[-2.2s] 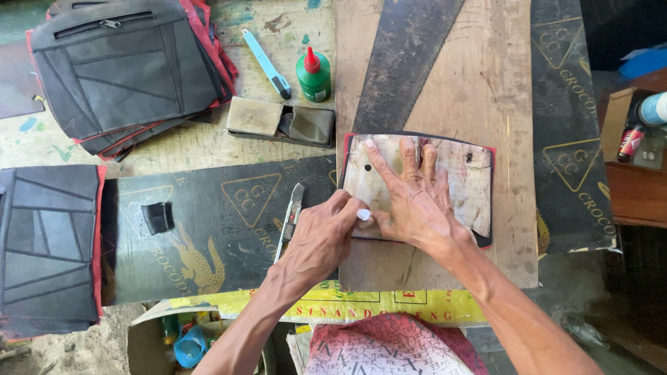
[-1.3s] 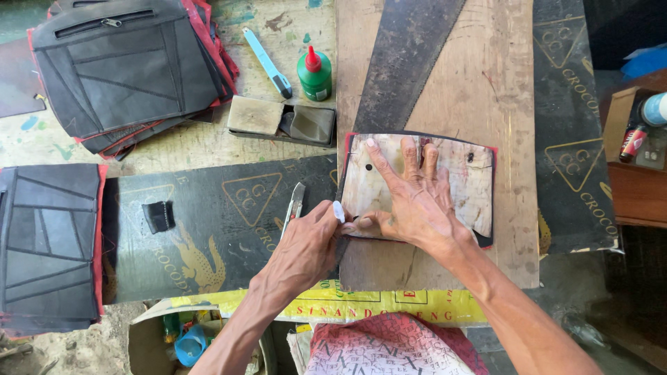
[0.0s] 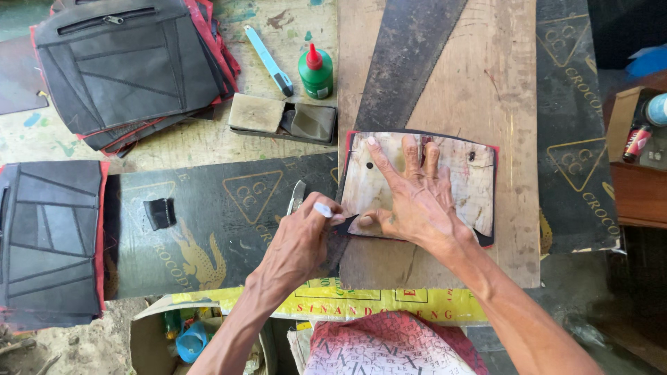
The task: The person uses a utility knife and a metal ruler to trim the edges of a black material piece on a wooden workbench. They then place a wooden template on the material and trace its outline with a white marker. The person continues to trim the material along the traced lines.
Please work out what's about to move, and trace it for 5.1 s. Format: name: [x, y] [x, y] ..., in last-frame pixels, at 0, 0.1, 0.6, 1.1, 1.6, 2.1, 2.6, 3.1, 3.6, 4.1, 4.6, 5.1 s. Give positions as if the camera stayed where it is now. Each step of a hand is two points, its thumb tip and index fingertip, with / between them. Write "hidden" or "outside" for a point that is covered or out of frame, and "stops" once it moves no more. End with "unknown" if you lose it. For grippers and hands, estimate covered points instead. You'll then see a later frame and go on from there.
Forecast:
white marker pen: [328, 213] [325, 213] [335, 214] [337, 214] [325, 213] [345, 222] [351, 219] [364, 225] [361, 221] [374, 223] [390, 226] [388, 222]
left hand: [328, 224]/[338, 212] [329, 223]/[337, 211] [335, 226]/[341, 215] [340, 227]/[344, 214] [349, 225]/[344, 220] [345, 236]/[351, 223] [340, 239]/[350, 223] [337, 241]/[347, 223] [343, 235]/[347, 222] [350, 242]/[367, 221] [363, 238]/[372, 224] [369, 240]/[377, 223]
right hand: [368, 225]/[372, 145] [368, 225]/[372, 145] [369, 224]/[370, 144] [370, 222]/[369, 144] [368, 223]/[370, 144] [389, 226]/[376, 151] [390, 225]/[375, 149] [389, 228]/[375, 151] [390, 226]/[375, 150] [387, 227]/[377, 150] [392, 219]/[387, 164] [408, 223]/[394, 178]

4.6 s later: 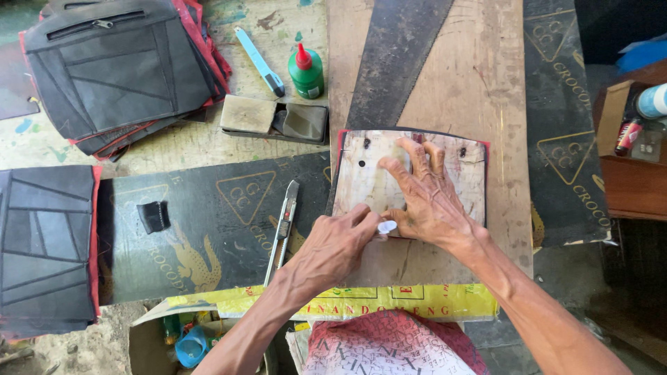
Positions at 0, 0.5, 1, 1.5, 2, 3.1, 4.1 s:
white marker pen: [386, 227] [384, 222] [391, 233] [415, 243] [323, 202] [246, 207] [249, 222]
pale wooden template with red stripe: [411, 184] [411, 184] [411, 184] [411, 184] [411, 184] [515, 165] [575, 173]
silver utility knife: [282, 229] [282, 229] [282, 229] [282, 229] [282, 229] [267, 227] [287, 253]
left hand: [359, 239]/[367, 226] [365, 241]/[372, 224] [370, 245]/[380, 230] [380, 246]/[394, 232] [334, 226]/[334, 224] [285, 239]/[272, 222] [316, 257]/[300, 246]
right hand: [387, 220]/[381, 165] [404, 223]/[388, 178] [407, 225]/[389, 178] [405, 221]/[389, 177] [410, 221]/[392, 175] [556, 134]/[561, 110] [449, 212]/[477, 143]

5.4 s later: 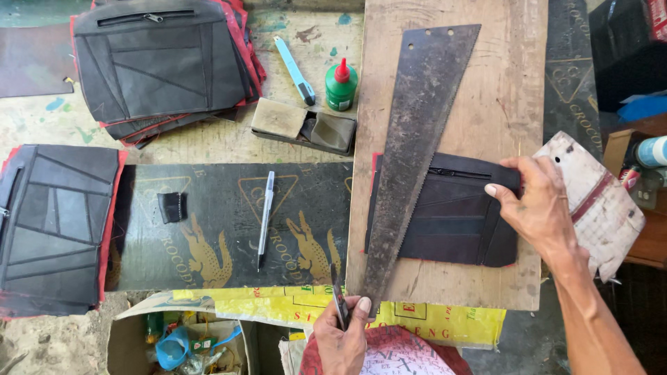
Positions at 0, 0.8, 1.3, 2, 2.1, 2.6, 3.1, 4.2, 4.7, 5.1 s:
silver utility knife: [339, 300] [333, 297] [334, 297] [332, 296] [334, 296] [335, 296] [334, 298] [333, 295] [321, 300] [353, 216]
dark metal saw blade ruler: [416, 146] [418, 141] [417, 136] [415, 134] stops
left hand: [364, 302]/[362, 302] [367, 296]/[350, 294] [369, 292]/[352, 295] [367, 293]/[352, 297] [368, 293]/[353, 297] [369, 293]/[354, 299] [368, 295]/[353, 300] [368, 293]/[352, 297] [340, 294]/[339, 295] [360, 232]/[360, 216]
right hand: [493, 190]/[507, 166] [394, 200]/[401, 169] [394, 196]/[400, 165] [393, 196]/[399, 164] [393, 196]/[399, 164] [393, 197]/[393, 168] [394, 197]/[393, 168] [384, 231]/[392, 168] [381, 246]/[389, 163] [381, 248]/[387, 165]

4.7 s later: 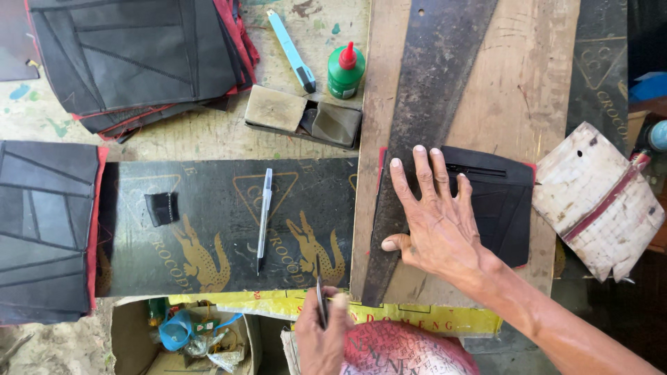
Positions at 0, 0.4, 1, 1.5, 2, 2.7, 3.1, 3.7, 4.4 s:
silver utility knife: [320, 300] [353, 219] [372, 183] [376, 182] [380, 171] [383, 176] [378, 199] [364, 272] [376, 189]
left hand: [339, 294]/[339, 293] [361, 236]/[361, 217] [374, 195]/[378, 173] [378, 187]/[381, 168] [379, 175]/[386, 161] [379, 185]/[386, 179] [377, 211]/[385, 198] [364, 287]/[368, 264] [375, 206]/[380, 193]

